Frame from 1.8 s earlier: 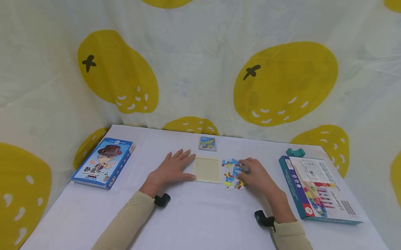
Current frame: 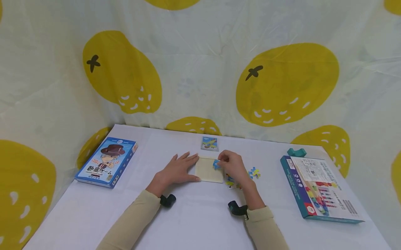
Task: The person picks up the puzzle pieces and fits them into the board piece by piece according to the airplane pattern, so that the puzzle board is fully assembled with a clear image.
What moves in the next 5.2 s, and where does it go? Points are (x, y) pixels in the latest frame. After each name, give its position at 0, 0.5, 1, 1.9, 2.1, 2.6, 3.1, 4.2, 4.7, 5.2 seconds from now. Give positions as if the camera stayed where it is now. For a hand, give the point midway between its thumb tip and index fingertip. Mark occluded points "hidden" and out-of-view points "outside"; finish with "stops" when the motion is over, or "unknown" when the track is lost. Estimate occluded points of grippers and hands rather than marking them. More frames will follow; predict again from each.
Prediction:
blue puzzle piece with white cloud: (217, 165) (207, 163) (202, 162) stops
sky blue edge puzzle piece: (237, 162) (237, 162) (237, 162) (237, 162) (237, 162) (236, 162) (236, 162) (223, 160) (209, 162) (207, 162)
right hand: (222, 162) (211, 159) (207, 158) (213, 160) (218, 159) (240, 159) (242, 162) (229, 159) (217, 160) (215, 161)

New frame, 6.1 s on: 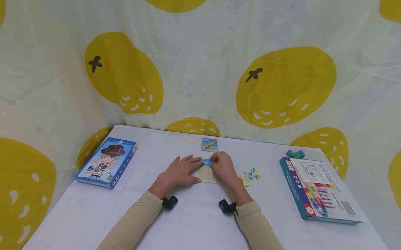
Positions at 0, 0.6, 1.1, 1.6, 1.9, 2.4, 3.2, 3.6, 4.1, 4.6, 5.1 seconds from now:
blue, red and yellow corner puzzle piece: (231, 176) (231, 176) (231, 176) (231, 176) (231, 176) (231, 176) (231, 172) (226, 165) (220, 164) stops
right hand: (213, 163) (216, 163) (226, 156) (235, 161) (241, 162) (236, 174) (234, 173) (233, 166) (225, 160) (221, 161) (221, 161)

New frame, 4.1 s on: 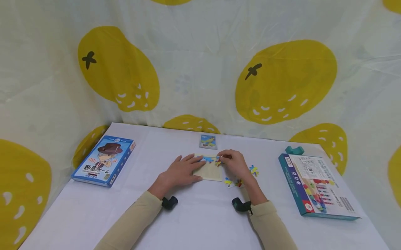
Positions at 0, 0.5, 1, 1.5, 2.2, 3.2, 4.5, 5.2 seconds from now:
right hand: (223, 158) (220, 158) (220, 158) (219, 162) (220, 162) (241, 157) (249, 175) (245, 172)

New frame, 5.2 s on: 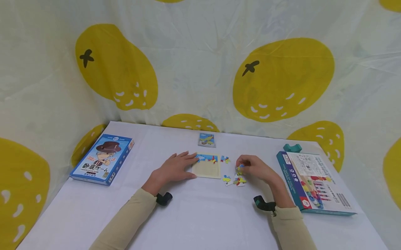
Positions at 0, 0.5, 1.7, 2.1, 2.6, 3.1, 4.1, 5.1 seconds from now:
light blue and yellow edge puzzle piece: (240, 168) (228, 164) (200, 165) stops
right hand: (244, 169) (231, 165) (206, 163) (206, 163) (206, 165) (207, 165) (206, 166) (224, 161)

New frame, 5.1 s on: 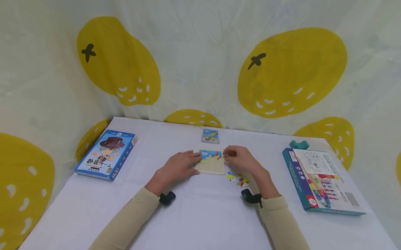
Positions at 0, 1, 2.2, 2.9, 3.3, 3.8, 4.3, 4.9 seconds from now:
yellow and blue airplane body puzzle piece: (257, 165) (257, 165) (257, 165) (257, 165) (256, 163) (257, 164) (258, 166) (249, 163)
white, yellow and red puzzle piece: (243, 181) (243, 181) (243, 174) (251, 176) stops
right hand: (228, 158) (246, 167) (247, 173) (261, 160) (261, 164) (260, 166) (261, 168) (253, 162)

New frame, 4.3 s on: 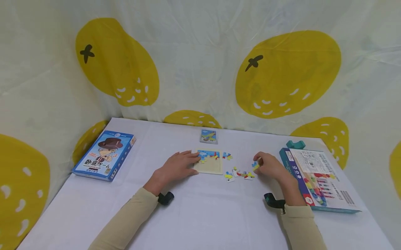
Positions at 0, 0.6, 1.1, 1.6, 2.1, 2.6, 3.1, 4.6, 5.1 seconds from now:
yellow and blue airplane body puzzle piece: (256, 165) (247, 162) (229, 160) (213, 160) (209, 161) stops
right hand: (258, 167) (251, 161) (234, 155) (219, 156) (214, 157) (213, 158) (215, 157) (232, 153) (230, 155)

